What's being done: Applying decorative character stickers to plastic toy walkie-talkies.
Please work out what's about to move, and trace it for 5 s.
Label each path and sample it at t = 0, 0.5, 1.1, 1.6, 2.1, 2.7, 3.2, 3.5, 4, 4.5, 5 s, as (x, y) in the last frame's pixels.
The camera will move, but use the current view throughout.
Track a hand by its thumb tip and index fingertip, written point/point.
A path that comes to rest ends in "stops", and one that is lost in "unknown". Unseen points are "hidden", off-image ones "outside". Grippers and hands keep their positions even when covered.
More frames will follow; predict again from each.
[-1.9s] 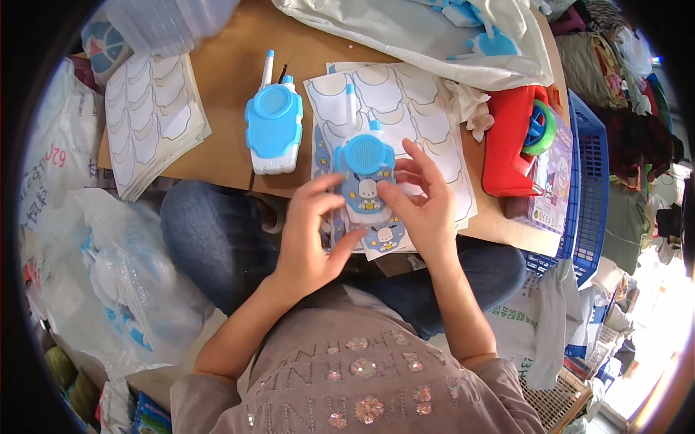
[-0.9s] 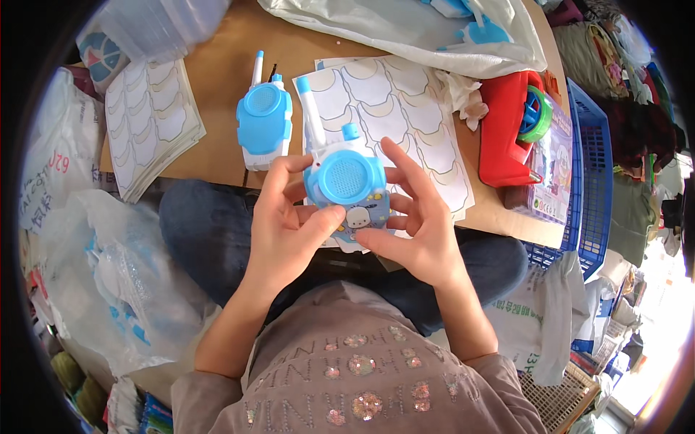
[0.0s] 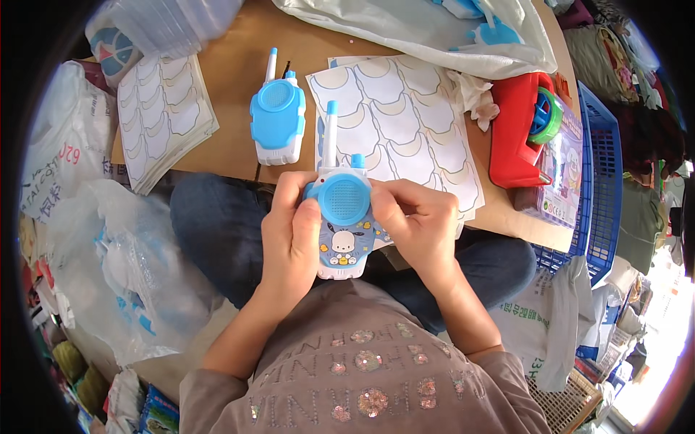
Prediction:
blue and white toy walkie-talkie: (344, 217) (216, 234) (219, 244) hidden hidden hidden hidden hidden hidden hidden hidden
cartoon dog sticker: (379, 223) (379, 223) (379, 223) (379, 223) (379, 223) (379, 223) (382, 201) (378, 200) (377, 197) (380, 191) (394, 112)
white peeled sticker sheet: (394, 141) (394, 141) (394, 141) (394, 141) (391, 120) (396, 125) (392, 125) (394, 123) (392, 120) (390, 118) (395, 140)
left hand: (312, 196)/(322, 184) (145, 215)/(174, 202) (162, 225)/(168, 209) (66, 263)/(61, 245) (376, 169)/(388, 140) (373, 218)/(392, 136) (373, 223)/(389, 133) (373, 211)/(392, 131) (367, 201)/(391, 124) (374, 209)/(357, 134) (304, 182)/(298, 88)
right hand: (370, 192)/(375, 192) (355, 206)/(359, 179) (312, 200)/(287, 168) (427, 176)/(427, 148) (393, 176)/(392, 153) (406, 216)/(410, 184) (399, 211)/(404, 196) (390, 215)/(400, 192) (401, 198)/(406, 173) (406, 185)/(405, 164) (452, 174)/(439, 139)

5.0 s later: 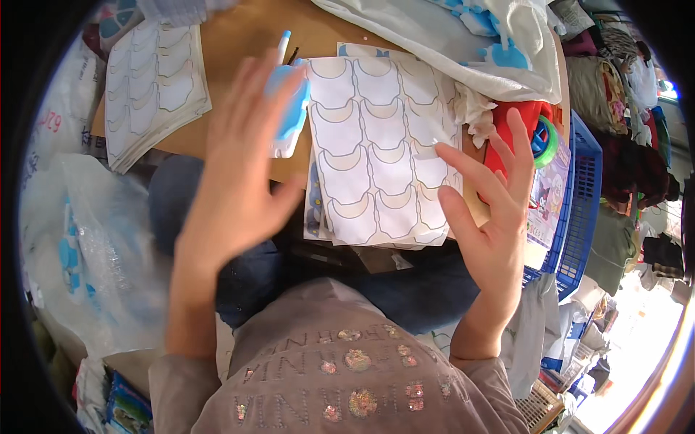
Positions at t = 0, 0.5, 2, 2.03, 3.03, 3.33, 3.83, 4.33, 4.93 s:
blue and white toy walkie-talkie: (288, 103) (323, 122) (350, 148) stops
cartoon dog sticker: (426, 128) (433, 118) (377, 149) (366, 154) (347, 149) stops
left hand: (292, 181)/(306, 78) (312, 181)/(277, 65) (333, 213)/(306, 114) (333, 212)/(306, 113) (346, 207)/(304, 112) (346, 207)/(305, 112) (345, 209)/(306, 115) (342, 214)/(310, 119) (345, 210)/(320, 133)
right hand: (451, 190)/(446, 154) (435, 189)/(451, 149) (406, 193)/(425, 170) (388, 194)/(406, 170) (367, 168)/(379, 157) stops

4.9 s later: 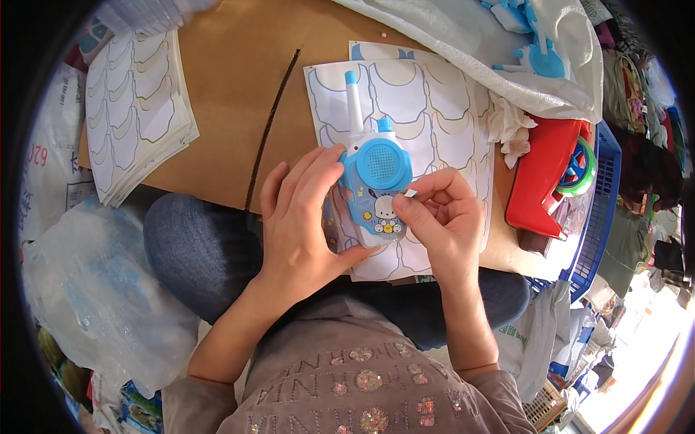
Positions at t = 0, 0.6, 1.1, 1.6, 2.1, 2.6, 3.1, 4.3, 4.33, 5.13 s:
blue and white toy walkie-talkie: (376, 184) (375, 184) (374, 184) (375, 182) (387, 184) (403, 203) (379, 243) (374, 233) (376, 235) (55, 315)
cartoon dog sticker: (381, 210) (381, 210) (382, 211) (381, 214) (390, 216) (409, 231) (376, 272) (367, 264) (369, 266) (74, 333)
left hand: (367, 241)/(341, 166) (366, 240)/(344, 176) (362, 245)/(363, 184) (359, 248)/(378, 200) (367, 252)/(383, 203) (379, 266)/(384, 228) (362, 301)/(372, 275) (363, 302)/(354, 189) (363, 300)/(363, 199) unknown
right hand: (398, 201)/(410, 190) (399, 198)/(411, 190) (398, 199)/(410, 189) (394, 199)/(407, 189) (401, 201)/(421, 144) (375, 258)/(459, 142) (425, 262)/(417, 206) (403, 282)/(414, 192) (403, 284)/(414, 194) (414, 34)/(419, 9)

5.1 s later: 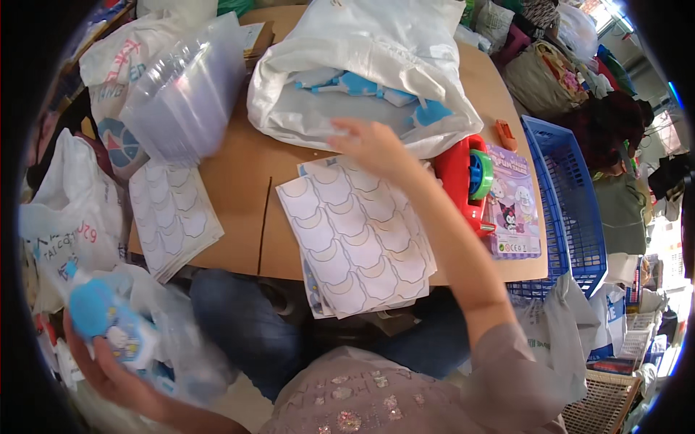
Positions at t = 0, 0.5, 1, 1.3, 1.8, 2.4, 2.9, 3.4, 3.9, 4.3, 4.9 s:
blue and white toy walkie-talkie: (109, 320) (122, 327) (124, 340) stops
cartoon dog sticker: (122, 340) (127, 340) (129, 353) stops
white peeled sticker sheet: (356, 237) (356, 237) (354, 233) (360, 217) (255, 207) (164, 204) (169, 212) (178, 207) stops
blue character sticker sheets: (313, 288) (313, 288) (313, 288) (313, 288) (313, 288) (313, 288) (313, 288) (313, 288) (366, 236) (373, 246) (374, 234)
blue and white toy walkie-talkie: (430, 113) (419, 104) (359, 123) (363, 157) (380, 232) (361, 244) (314, 236) (296, 227) (293, 227) (279, 215) (279, 215)
left hand: (93, 335)/(66, 316) (107, 323)/(94, 311) (322, 249)/(297, 241) (321, 219)/(296, 207) (219, 167)/(205, 138) (120, 209)/(117, 195) (135, 214)/(126, 196) (241, 307)/(235, 261) (283, 247)/(280, 221) (350, 283)/(347, 272) (353, 279)/(359, 274)
right hand: (332, 142)/(335, 122) (420, 125)/(412, 107) (354, 122)/(363, 86) (372, 125)/(380, 93) (363, 172)/(358, 194) (346, 201)/(352, 210) (292, 199)/(311, 202) (298, 194)/(277, 168) (370, 274)/(350, 246) (393, 218)/(387, 194) (384, 242)/(381, 212)

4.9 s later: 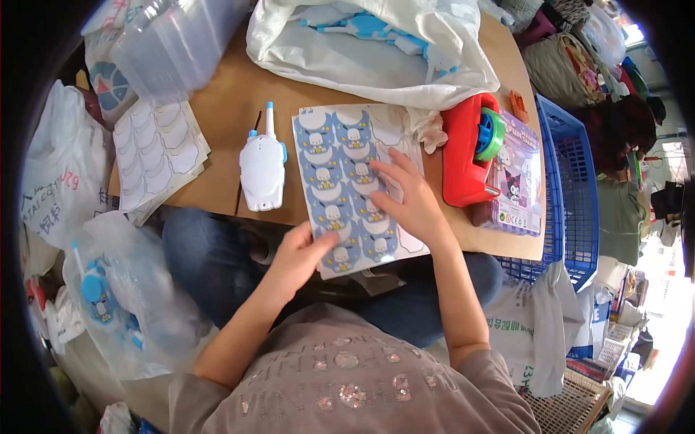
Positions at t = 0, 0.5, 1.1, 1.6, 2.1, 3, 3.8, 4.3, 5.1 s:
blue and white toy walkie-talkie: hidden (367, 29) (368, 31) (234, 54) (251, 153) (265, 170) (280, 191) (248, 265) (261, 266)
blue and white toy walkie-talkie: hidden hidden (398, 29) (372, 76) (330, 153) stops
crumpled white tissue: (427, 128) (427, 128) (427, 128) (427, 128) (423, 122) (297, 87) (346, 183) (263, 248) (247, 240)
left hand: (337, 234)/(343, 230) (338, 171)/(336, 162) (326, 53)/(326, 47) (167, 6)/outside (191, 61)/(217, 55) (216, 80)/(240, 84) (252, 85)/(269, 99) (203, 178)/(220, 182) (206, 184)/(224, 188)
right hand: (374, 197)/(375, 164) (374, 61)/(367, 44) (422, 32)/(415, 25) (414, 36)/(402, 22) (429, 124)/(433, 110) (285, 92)/(307, 80) (351, 213)/(343, 184) (292, 278)/(269, 250) (281, 265)/(251, 241)

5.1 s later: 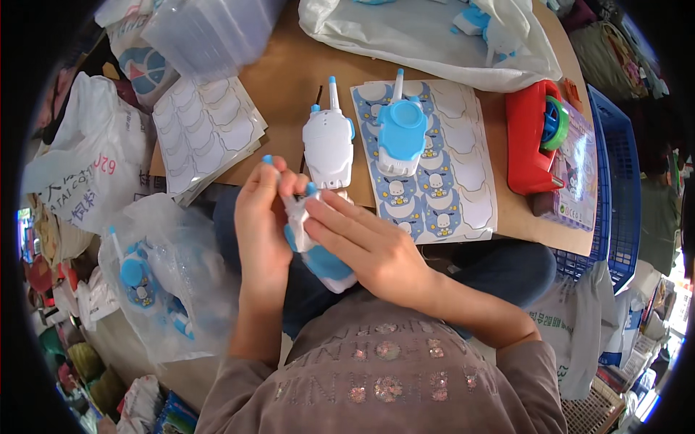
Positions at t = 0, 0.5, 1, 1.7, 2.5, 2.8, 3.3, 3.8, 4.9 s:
blue and white toy walkie-talkie: (328, 146) (328, 146) (328, 146) (272, 143) (268, 143) (268, 143) (268, 143) (268, 143) (242, 151)
blue and white toy walkie-talkie: (321, 247) (291, 226) (360, 197) (331, 136) (359, 169) (323, 127) (321, 130) (318, 134) (286, 139)
blue and white toy walkie-talkie: (401, 135) (401, 135) (401, 135) (401, 135) (401, 135) (401, 135) (395, 119) (381, 120) (332, 117)
blue and white toy walkie-talkie: (471, 21) (471, 21) (471, 21) (471, 21) (471, 21) (471, 21) (464, 24) (442, 30) (393, 134)
crumpled white tissue: (307, 220) (321, 219) (416, 222) (375, 156) (487, 111) (499, 120) stops
left hand: (261, 161)/(281, 165) (221, 159)/(239, 156) (257, 113)/(301, 96) (252, 138)/(235, 117) (355, 201)/(326, 142) (324, 154)/(283, 111) (409, 179)/(417, 147) (402, 175)/(404, 126) (387, 172)/(397, 122)
right hand: (344, 248)/(314, 222) (352, 237)/(329, 215) (387, 227)/(389, 186) (348, 161)/(365, 125) (489, 129)/(487, 101) (466, 52)/(458, 38) (464, 29)/(452, 18) (465, 62)/(478, 23) (424, 200)/(439, 158)

